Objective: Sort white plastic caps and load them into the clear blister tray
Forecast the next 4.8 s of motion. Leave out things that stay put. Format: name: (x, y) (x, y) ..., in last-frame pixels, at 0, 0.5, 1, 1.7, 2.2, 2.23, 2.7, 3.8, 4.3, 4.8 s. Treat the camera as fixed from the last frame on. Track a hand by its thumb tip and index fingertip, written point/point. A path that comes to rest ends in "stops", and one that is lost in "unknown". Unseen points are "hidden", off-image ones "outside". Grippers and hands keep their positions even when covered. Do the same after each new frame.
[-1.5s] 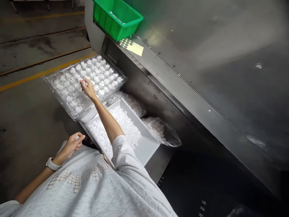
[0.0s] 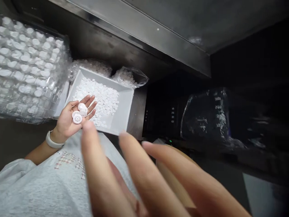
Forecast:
handful of white plastic caps: (79, 114) (94, 115) (96, 118) (94, 119) (92, 118) (92, 119) (92, 118) (92, 115) (95, 115) (94, 113)
left hand: (80, 102)/(88, 97) (94, 102)/(106, 98) (96, 106)/(105, 104) (94, 105)/(105, 103) (92, 103)/(102, 101) (92, 103)/(101, 101) (92, 104)/(105, 105) (91, 104)/(103, 104) stops

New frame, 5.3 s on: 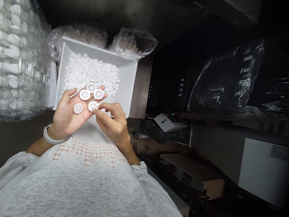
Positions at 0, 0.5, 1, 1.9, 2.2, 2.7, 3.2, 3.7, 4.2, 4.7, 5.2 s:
handful of white plastic caps: (89, 98) (88, 99) (90, 96) (90, 99) (91, 99) (90, 98) (98, 95) (97, 100) (95, 103) stops
left hand: (80, 87)/(98, 83) (78, 87)/(94, 82) (80, 88)/(96, 83) (85, 95)/(96, 82) (85, 97)/(97, 83) (81, 91)/(96, 81) (95, 96)/(101, 74) (92, 97)/(79, 69) (87, 101)/(82, 79) (87, 94)/(87, 82) (79, 86)/(94, 80)
right hand: (99, 112)/(94, 111) (95, 118)/(92, 118) (79, 110)/(78, 107) (87, 118)/(84, 119) (88, 117)/(86, 119) (91, 117)/(92, 113) (102, 85)/(97, 63) (71, 93)/(75, 90) (119, 84)/(94, 93) (117, 87)/(86, 89) (122, 90)/(97, 74)

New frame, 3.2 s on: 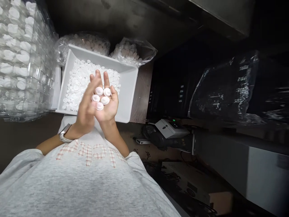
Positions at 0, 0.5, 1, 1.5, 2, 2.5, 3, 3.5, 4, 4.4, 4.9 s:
handful of white plastic caps: (101, 98) (100, 102) (98, 105) (98, 106) (99, 106) (106, 104) (106, 105) (105, 106) (92, 103) (83, 101) (83, 103)
white plastic cap: hidden hidden hidden hidden hidden hidden hidden hidden hidden (105, 109) (98, 118)
left hand: (99, 98)/(106, 78) (96, 99)/(85, 73) (92, 103)/(87, 82) (91, 96)/(92, 85) (83, 88)/(97, 83) (77, 91)/(94, 90) (76, 90)/(96, 90) (81, 92)/(95, 92) unknown
right hand: (105, 88)/(101, 68) (75, 95)/(79, 92) (122, 88)/(98, 96) (120, 90)/(91, 92) (124, 93)/(101, 78) (128, 92)/(108, 87) (128, 91)/(102, 96) (129, 93)/(102, 96) unknown

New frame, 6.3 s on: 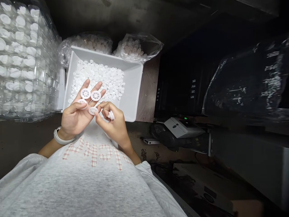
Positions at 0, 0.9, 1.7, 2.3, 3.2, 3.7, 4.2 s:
handful of white plastic caps: (89, 99) (92, 102) (91, 102) (91, 103) (91, 103) (73, 100) outside
white plastic cap: (111, 115) (114, 121) (110, 122) (110, 123) (114, 120) (117, 116) (108, 107)
left hand: (88, 104)/(88, 80) (86, 99)/(91, 82) (75, 89)/(93, 82) (85, 101)/(94, 85) (83, 96)/(94, 87) (69, 91)/(70, 91) outside
right hand: (95, 113)/(107, 117) (100, 114)/(111, 121) (96, 116)/(105, 122) (97, 117)/(106, 123) (102, 112)/(111, 120) (106, 110)/(113, 117) (100, 103)/(106, 109)

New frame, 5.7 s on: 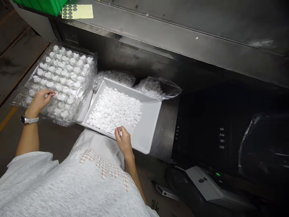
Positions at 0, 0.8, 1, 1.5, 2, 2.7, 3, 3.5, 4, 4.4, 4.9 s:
large handful of white plastic caps: hidden hidden hidden (99, 115) (107, 120) (107, 117) (107, 116) (109, 118) (107, 120) (111, 125) (109, 124)
left hand: (54, 95)/(56, 94) (102, 118)/(103, 114) (102, 118)/(101, 110) (98, 118)/(98, 112) (103, 115)/(106, 116) (106, 107)/(111, 109) (107, 107)/(110, 111) (106, 107)/(109, 108) (107, 111)/(113, 106) (110, 115)/(118, 111) (110, 115)/(119, 110)
right hand: (116, 129)/(119, 135) (115, 124)/(117, 124) (110, 119)/(116, 117) (99, 118)/(102, 116) (109, 119)/(110, 116) (103, 120)/(106, 116) (105, 117)/(109, 117) (113, 119)/(113, 121) (123, 120)/(118, 119) (119, 114)/(118, 115) (119, 127)/(119, 122)

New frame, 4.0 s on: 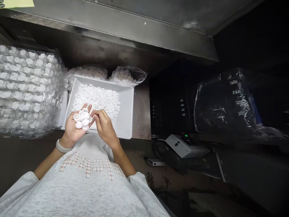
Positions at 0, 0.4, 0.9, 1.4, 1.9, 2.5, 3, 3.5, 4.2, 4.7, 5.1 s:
left hand: (80, 111)/(86, 104) (84, 113)/(91, 108) (82, 114)/(91, 106) (80, 116)/(89, 108) stops
right hand: (94, 115)/(91, 116) (90, 111)/(91, 111) (91, 123)/(91, 119) (96, 119)/(94, 117) (95, 121)/(94, 118) (94, 121)/(93, 120) (93, 122)/(95, 118) (93, 129)/(96, 124) (89, 129)/(90, 123) (93, 127)/(97, 122) (94, 127)/(97, 122)

